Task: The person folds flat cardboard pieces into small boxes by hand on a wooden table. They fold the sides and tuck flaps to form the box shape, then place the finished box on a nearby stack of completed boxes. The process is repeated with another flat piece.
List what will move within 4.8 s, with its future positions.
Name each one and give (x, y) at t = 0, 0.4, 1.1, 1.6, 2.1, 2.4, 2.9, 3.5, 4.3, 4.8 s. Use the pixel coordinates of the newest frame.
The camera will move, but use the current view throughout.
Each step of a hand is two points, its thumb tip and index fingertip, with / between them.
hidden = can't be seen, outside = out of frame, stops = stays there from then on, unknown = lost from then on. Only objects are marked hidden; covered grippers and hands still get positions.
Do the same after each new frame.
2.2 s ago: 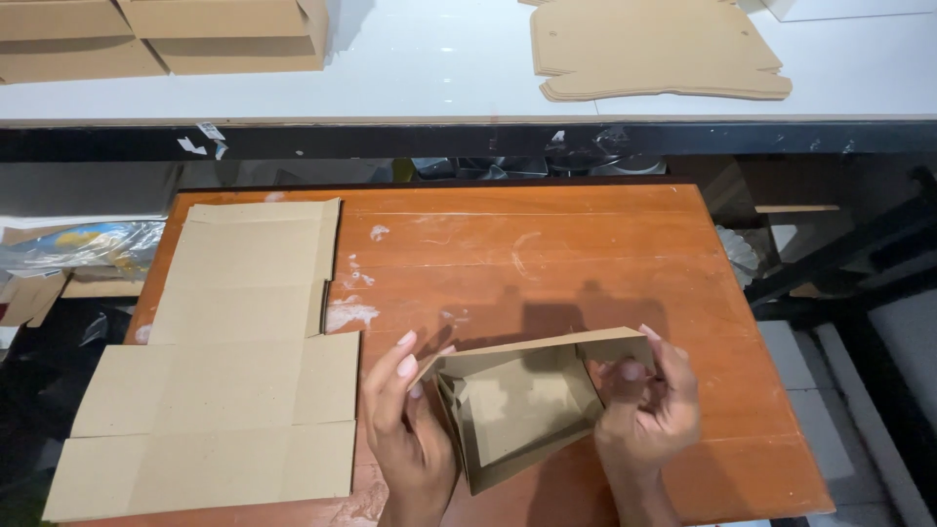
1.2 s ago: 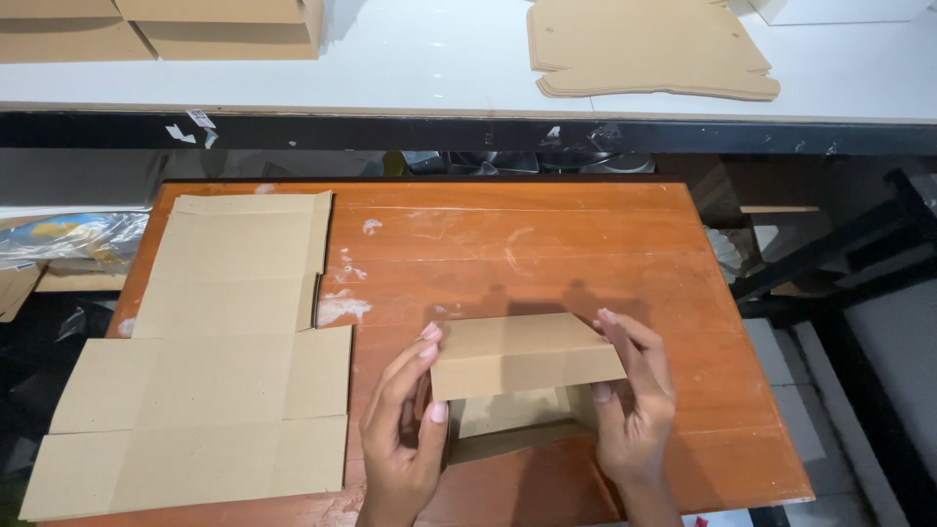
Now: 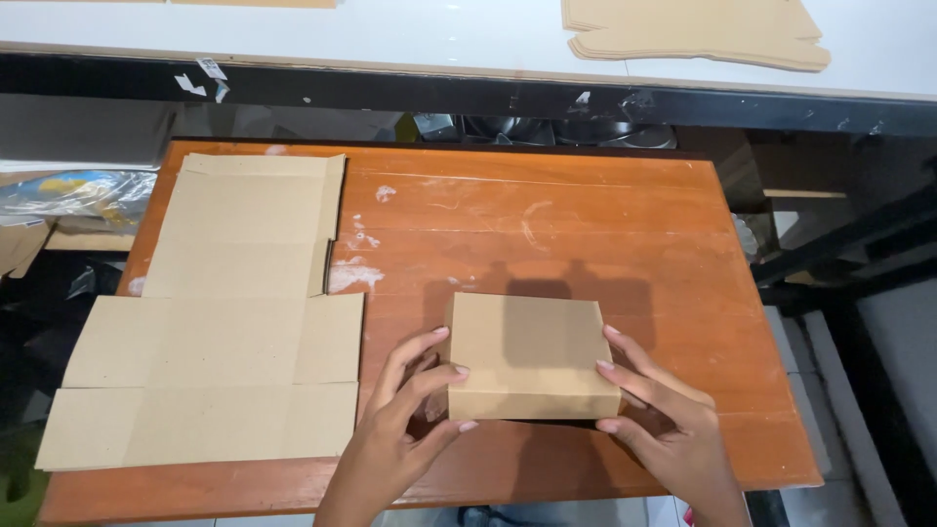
small brown cardboard box: (530, 356) (539, 362) (534, 361) (533, 358) (534, 358) (536, 361) (535, 364) (511, 356) outside outside
left hand: (460, 418)/(467, 383) (461, 408)/(471, 384) (453, 401)/(469, 386) (473, 427)/(467, 386) (453, 405)/(466, 398) (465, 419)/(464, 381) (512, 440)/(515, 314) (473, 394)/(398, 276) (235, 386)/(222, 359) (244, 359)/(239, 348)
right hand: (601, 422)/(600, 370) (607, 438)/(604, 377) (601, 418)/(614, 390) (597, 418)/(609, 392) (595, 416)/(608, 390) (595, 423)/(626, 363) (585, 440)/(557, 311) (544, 425)/(543, 308) unknown

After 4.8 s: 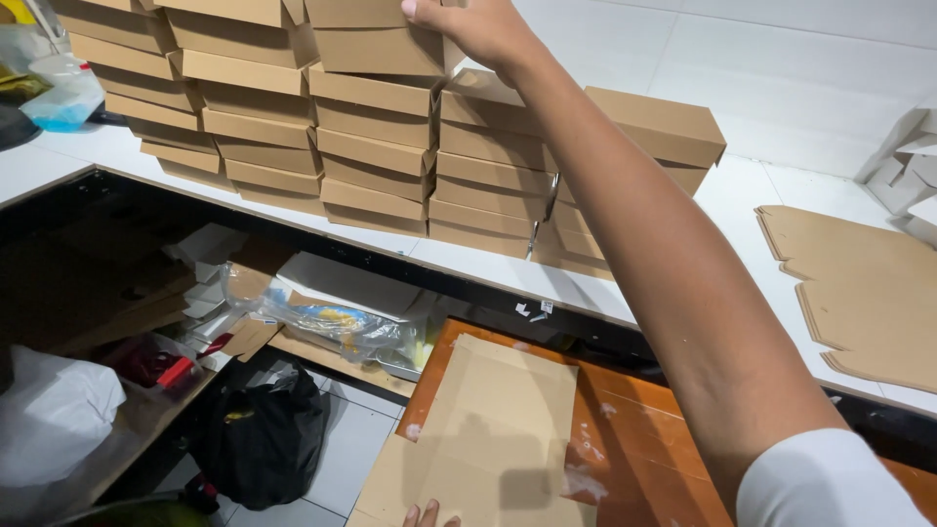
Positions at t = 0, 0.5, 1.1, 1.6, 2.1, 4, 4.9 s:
flat brown cardboard box blank: (488, 468) (488, 468) (488, 468) (492, 475) (508, 488) outside outside
right hand: (407, 11)/outside (424, 91)/(450, 12) outside outside outside outside outside

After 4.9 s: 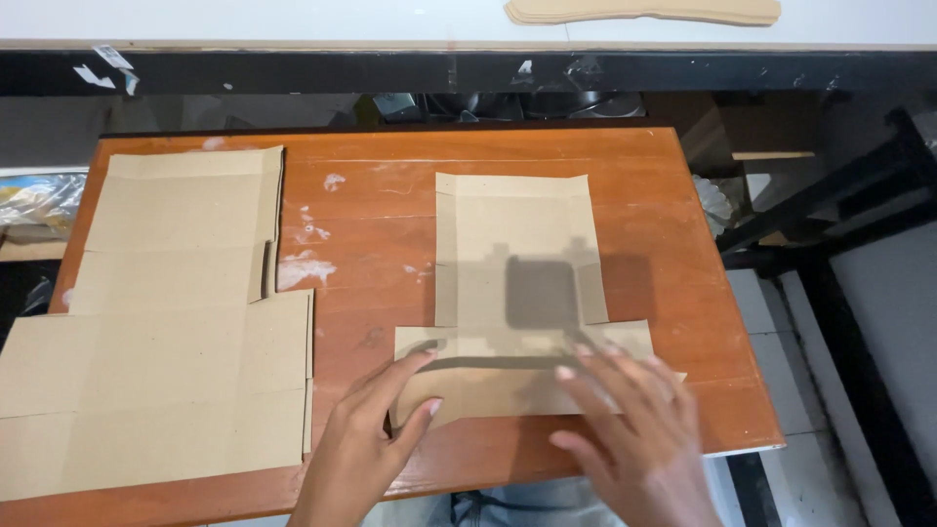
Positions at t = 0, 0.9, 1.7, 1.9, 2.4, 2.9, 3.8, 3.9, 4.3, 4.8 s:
flat brown cardboard box blank: (521, 315) (509, 320) (512, 324) (511, 326) (505, 324) (462, 298) (472, 318) (472, 315) (506, 383) (495, 351)
left hand: (433, 404)/(438, 360) (429, 390)/(451, 346) (495, 463)/(500, 404) (449, 466)/(459, 412) (437, 457)/(453, 408) (388, 402)/(366, 344) (349, 452)/(397, 428) (336, 432)/(386, 397) (433, 384)/(458, 352) (323, 383)/(427, 343)
right hand: (555, 432)/(565, 370) (491, 466)/(507, 383) (595, 431)/(595, 374) (570, 442)/(589, 376) (590, 420)/(591, 361) (568, 398)/(606, 319) (529, 512)/(522, 414) (513, 506)/(502, 399) (563, 521)/(541, 478) (613, 324)/(613, 331)

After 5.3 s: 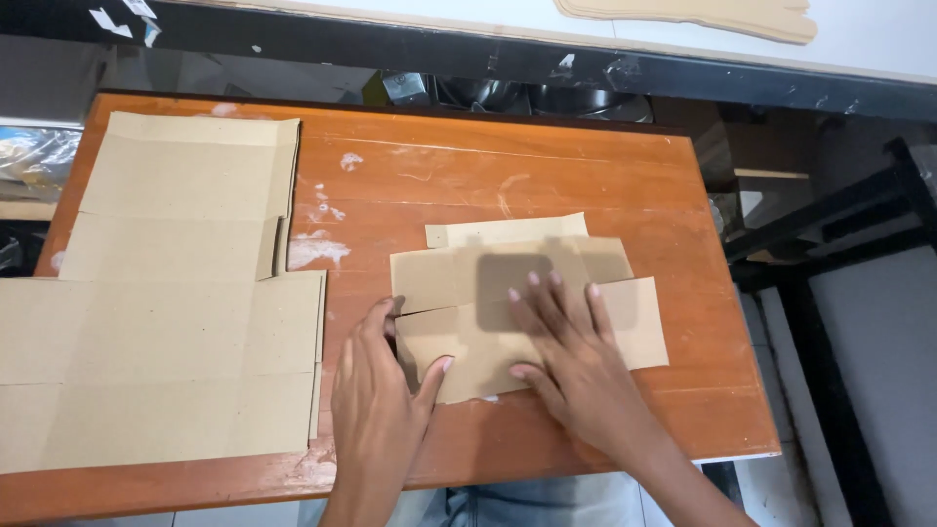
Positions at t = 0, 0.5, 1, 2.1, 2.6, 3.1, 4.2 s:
flat brown cardboard box blank: (520, 319) (519, 312) (519, 313) (515, 311) (518, 305) (520, 303) (522, 298)
left hand: (449, 355)/(394, 302) (444, 373)/(480, 321) (543, 410)/(514, 333) (498, 416)/(483, 360) (506, 345)/(498, 290) (475, 354)/(472, 298) (537, 441)/(541, 394)
right hand: (517, 357)/(516, 292) (469, 445)/(483, 359) (582, 397)/(587, 344) (588, 381)/(592, 328) (579, 378)/(593, 329) (539, 334)/(555, 276) (558, 299)/(555, 254)

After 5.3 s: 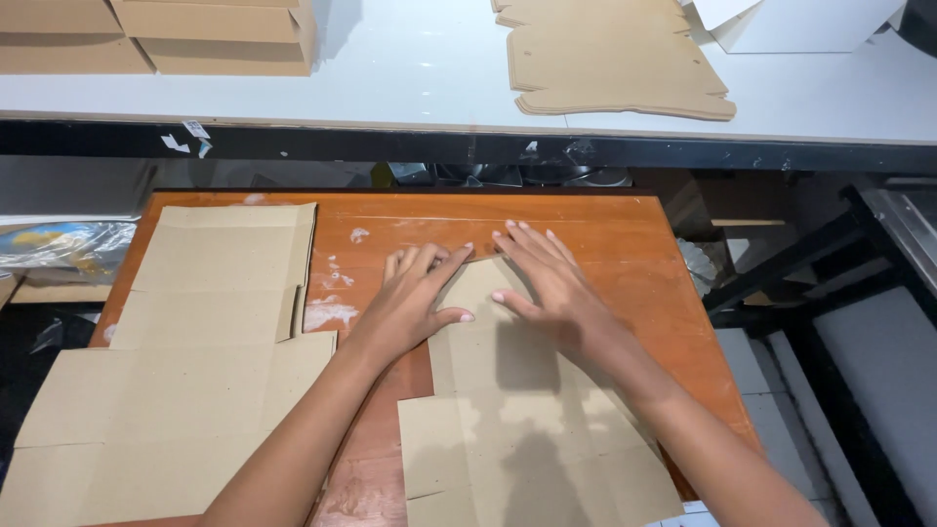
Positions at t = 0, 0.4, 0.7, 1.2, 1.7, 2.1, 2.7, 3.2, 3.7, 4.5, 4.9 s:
flat brown cardboard box blank: (520, 392) (520, 388) (520, 381) (517, 381) (515, 381) (514, 370) (511, 402) (522, 406) (521, 415) stops
left hand: (468, 318)/(470, 259) (468, 308)/(462, 270) (513, 322)/(483, 264) (483, 304)/(473, 263) (488, 380)/(481, 331) (497, 432)/(489, 371) (477, 465)/(471, 467) (473, 399)/(459, 341) (544, 401)/(511, 333) (468, 382)/(443, 331) (464, 385)/(444, 332)
right hand: (497, 303)/(493, 243) (503, 298)/(498, 261) (521, 296)/(521, 256) (530, 292)/(529, 258) (516, 274)/(523, 255) (515, 245)/(507, 241) (533, 398)/(526, 375) (462, 376)/(463, 316) (543, 349)/(548, 302) (542, 355)/(542, 306) (502, 384)/(494, 332)

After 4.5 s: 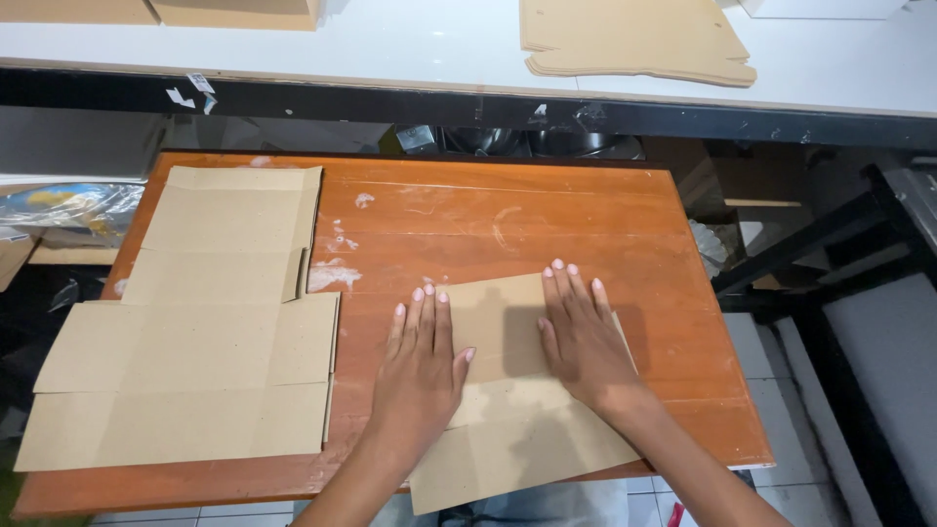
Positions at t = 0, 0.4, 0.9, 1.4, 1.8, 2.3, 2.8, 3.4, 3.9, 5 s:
flat brown cardboard box blank: (515, 381) (516, 383) (513, 379) (506, 347) (497, 323) (490, 306) (492, 309) (491, 313) (491, 310) (471, 291)
left hand: (465, 346)/(442, 295) (461, 348)/(443, 296) (429, 417)/(420, 382) (459, 488)/(424, 420) (431, 466)/(396, 395) (461, 458)/(418, 394) (484, 462)/(492, 428) (460, 434)/(452, 374) (464, 450)/(441, 366) (465, 455)/(439, 364)
right hand: (540, 322)/(542, 274) (499, 349)/(493, 299) (573, 411)/(589, 403) (513, 327)/(502, 277) (492, 296)/(486, 256) (495, 281)/(488, 257) (483, 320)/(478, 293) (471, 482)/(470, 393) (460, 491)/(450, 388) (453, 449)/(468, 371)

